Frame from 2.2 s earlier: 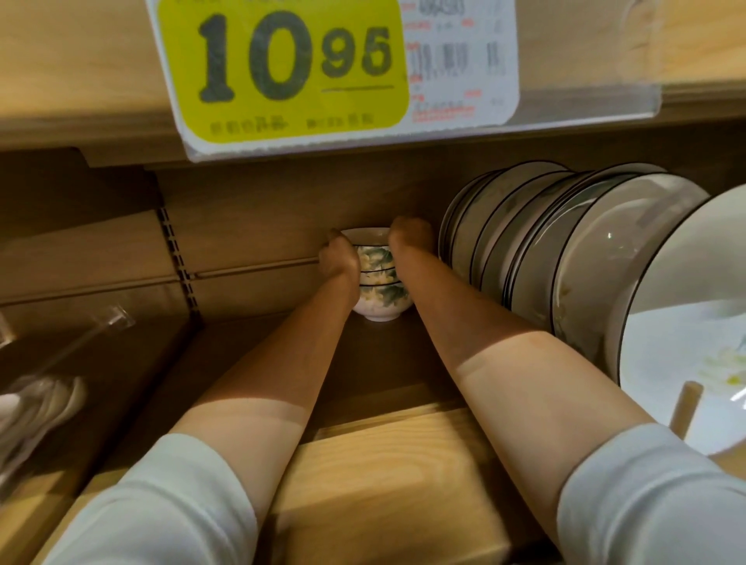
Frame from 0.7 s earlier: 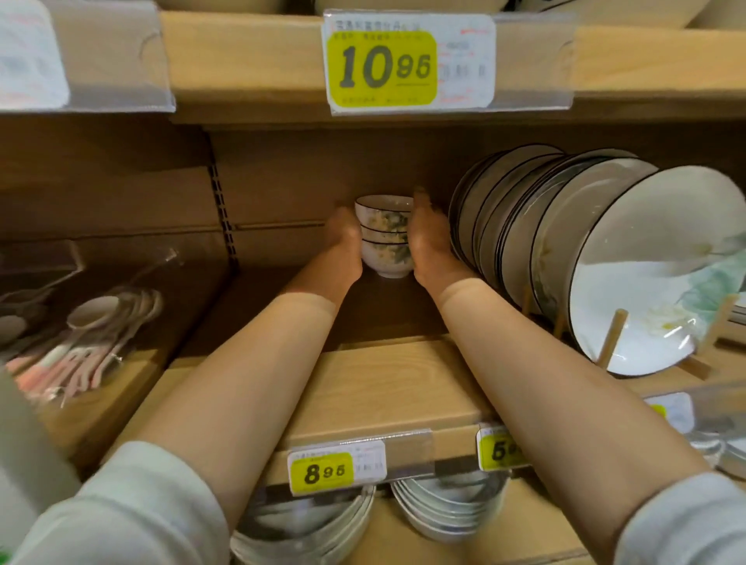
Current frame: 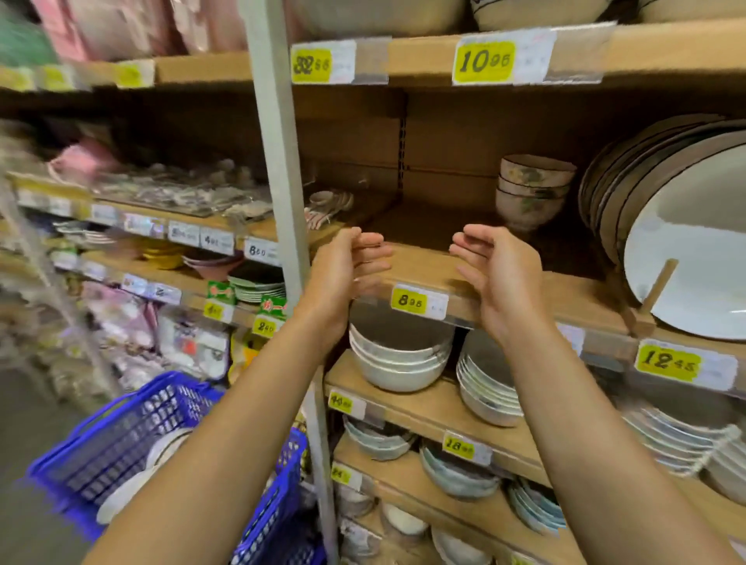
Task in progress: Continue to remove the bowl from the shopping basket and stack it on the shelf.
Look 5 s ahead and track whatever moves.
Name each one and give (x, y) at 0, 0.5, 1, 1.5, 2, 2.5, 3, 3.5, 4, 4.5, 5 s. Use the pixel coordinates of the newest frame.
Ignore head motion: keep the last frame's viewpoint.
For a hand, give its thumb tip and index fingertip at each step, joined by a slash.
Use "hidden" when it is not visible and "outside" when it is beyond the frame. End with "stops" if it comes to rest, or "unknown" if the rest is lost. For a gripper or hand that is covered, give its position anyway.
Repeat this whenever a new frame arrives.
white floral bowl with dark rim: hidden hidden (129, 499) (129, 499) (133, 501) (137, 508) (144, 392) (121, 307) (104, 323) (150, 426) (334, 428)
left hand: (355, 233)/(385, 240) (38, 419)/(75, 416) outside (38, 458)/(33, 463) (119, 482)/(124, 485) (119, 489)/(136, 492) (123, 391)/(139, 393) (116, 284)/(138, 291) (113, 287)/(135, 295) (159, 354)/(177, 363) (325, 344)/(352, 355)
right hand: (477, 233)/(461, 225) (238, 381)/(221, 381) (97, 465)/(84, 471) (155, 457)/(155, 467) (169, 482)/(187, 474) (173, 478)/(180, 479) (165, 377)/(171, 368) (143, 301)/(158, 295) (126, 317)/(135, 311) (179, 435)/(241, 413) (409, 451)/(411, 411)

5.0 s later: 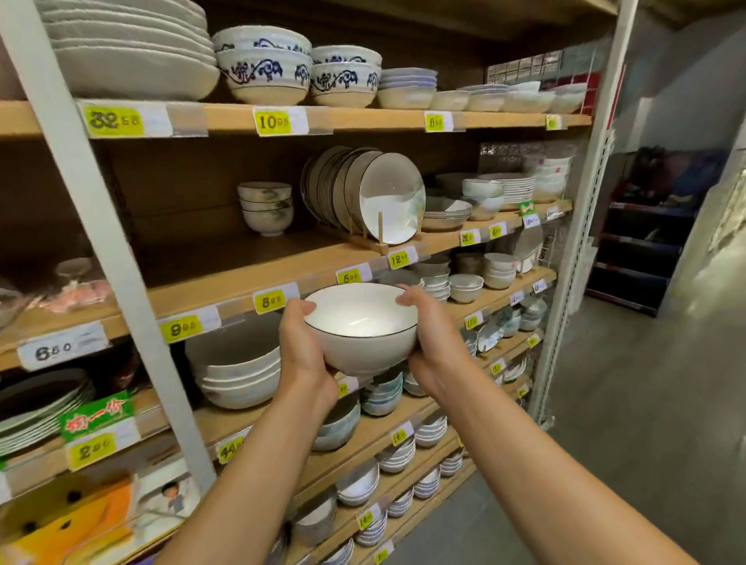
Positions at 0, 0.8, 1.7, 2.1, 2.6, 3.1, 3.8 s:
white floral bowl with dark rim: (361, 327) (319, 237) (268, 210) (264, 165) (261, 171) (260, 180) (263, 181)
left hand: (316, 302)/(334, 297) (281, 220)/(294, 217) (222, 190)/(248, 199) (235, 152)/(257, 160) (234, 160)/(245, 167) (234, 175)/(247, 181) (235, 172)/(246, 181)
right hand: (397, 304)/(385, 292) (342, 223)/(329, 216) (292, 185)/(288, 197) (291, 143)/(291, 154) (290, 155)/(287, 163) (285, 162)/(283, 173) (287, 162)/(286, 173)

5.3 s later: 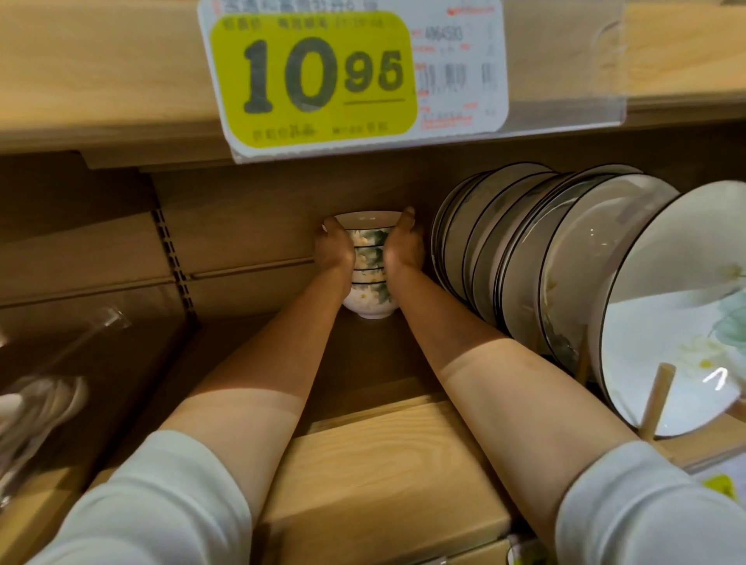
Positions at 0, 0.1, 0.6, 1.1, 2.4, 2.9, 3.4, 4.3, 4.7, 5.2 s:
left hand: (326, 219)/(343, 227) (326, 219)/(342, 226) (324, 220)/(346, 230) (311, 227)/(347, 235) unknown

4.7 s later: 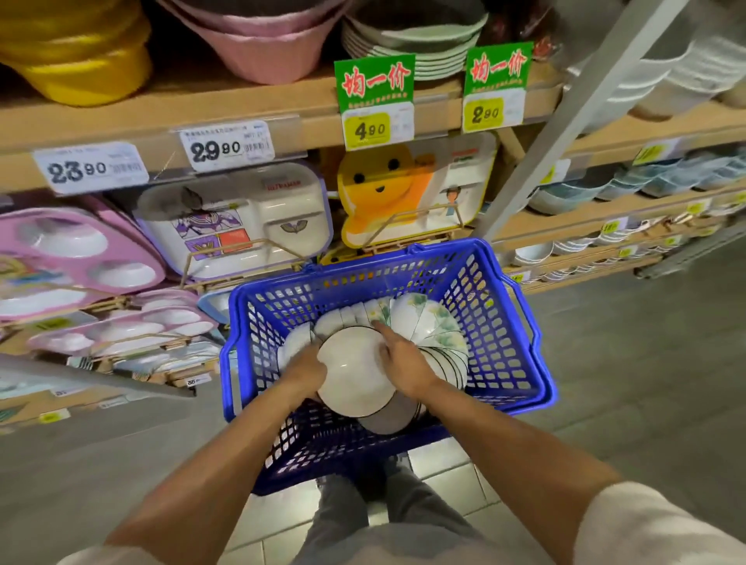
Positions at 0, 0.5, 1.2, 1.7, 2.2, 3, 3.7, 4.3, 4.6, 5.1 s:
white floral bowl with dark rim: (356, 372) (353, 283) (541, 148) outside outside outside outside outside outside outside
left hand: (317, 366)/(327, 346) (308, 281)/(314, 277) (436, 70)/(480, 39) outside outside outside outside outside outside outside
right hand: (380, 344)/(373, 320) (402, 255)/(382, 237) (649, 87)/(586, 79) outside outside outside outside outside outside outside

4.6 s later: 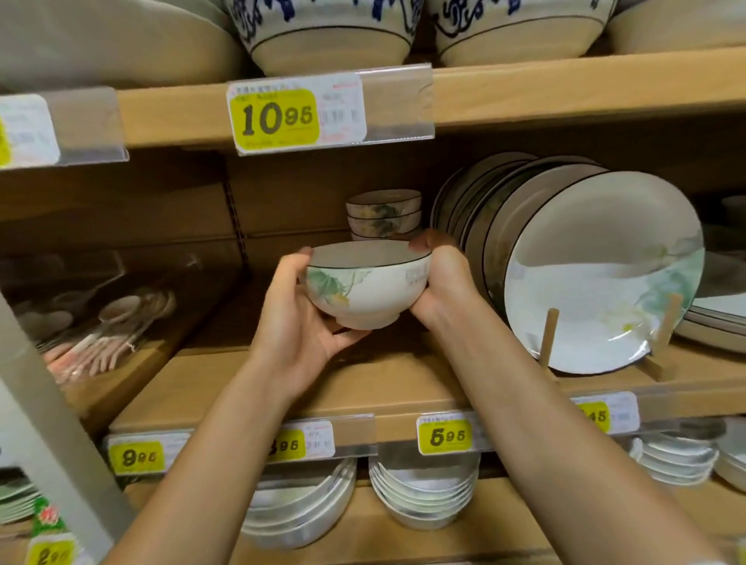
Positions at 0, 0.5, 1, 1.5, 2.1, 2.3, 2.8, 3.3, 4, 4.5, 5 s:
white floral bowl with dark rim: (366, 283) (344, 258) (373, 187) (379, 177) (385, 186) (387, 191) (385, 193) (377, 192) (387, 189) stops
left hand: (307, 256)/(346, 260) (271, 217)/(320, 230) (342, 176)/(352, 175) (367, 170)/(370, 159) (373, 181)/(366, 176) (375, 187)/(366, 184) (377, 192)/(374, 194) (337, 193)/(358, 198) (254, 301)/(279, 290) outside unknown
right hand: (404, 248)/(399, 246) (388, 226)/(382, 239) (371, 161)/(391, 162) (387, 155)/(403, 151) (392, 172)/(392, 168) (396, 175)/(405, 176) (398, 180)/(401, 183) (395, 173)/(405, 174) (404, 281)/(395, 272) outside outside

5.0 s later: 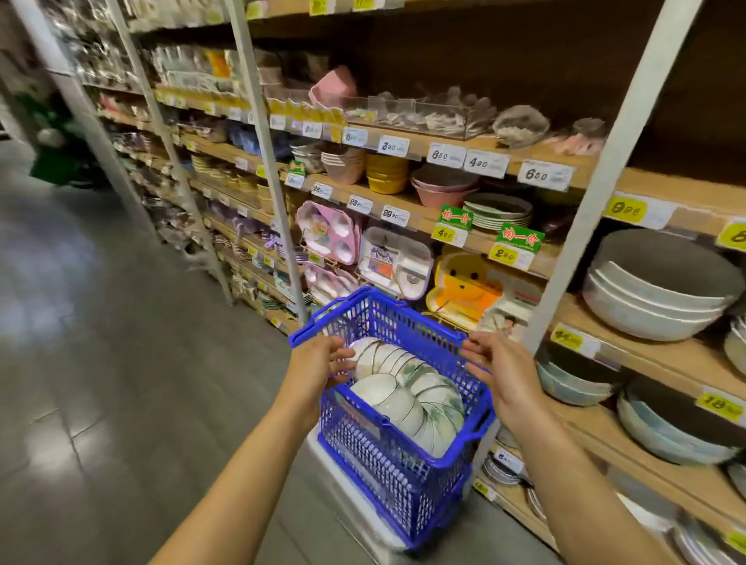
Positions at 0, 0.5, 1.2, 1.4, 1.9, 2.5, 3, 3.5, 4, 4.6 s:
white floral bowl with dark rim: (374, 391) (374, 391) (374, 391) (369, 395) (372, 386) (404, 285) (441, 222) (593, 271) outside outside
left hand: (339, 344)/(348, 343) (317, 340)/(322, 341) (356, 377)/(355, 380) (355, 384)/(368, 385) (358, 376)/(361, 380) (388, 285)/(395, 287) (431, 200)/(447, 205) (574, 233)/(605, 232) outside outside
right hand: (477, 338)/(467, 336) (406, 372)/(401, 372) (399, 387)/(402, 386) (398, 386)/(396, 387) (396, 379)/(400, 371) (430, 287)/(433, 274) (476, 223)/(492, 224) (682, 266)/(677, 261) outside outside

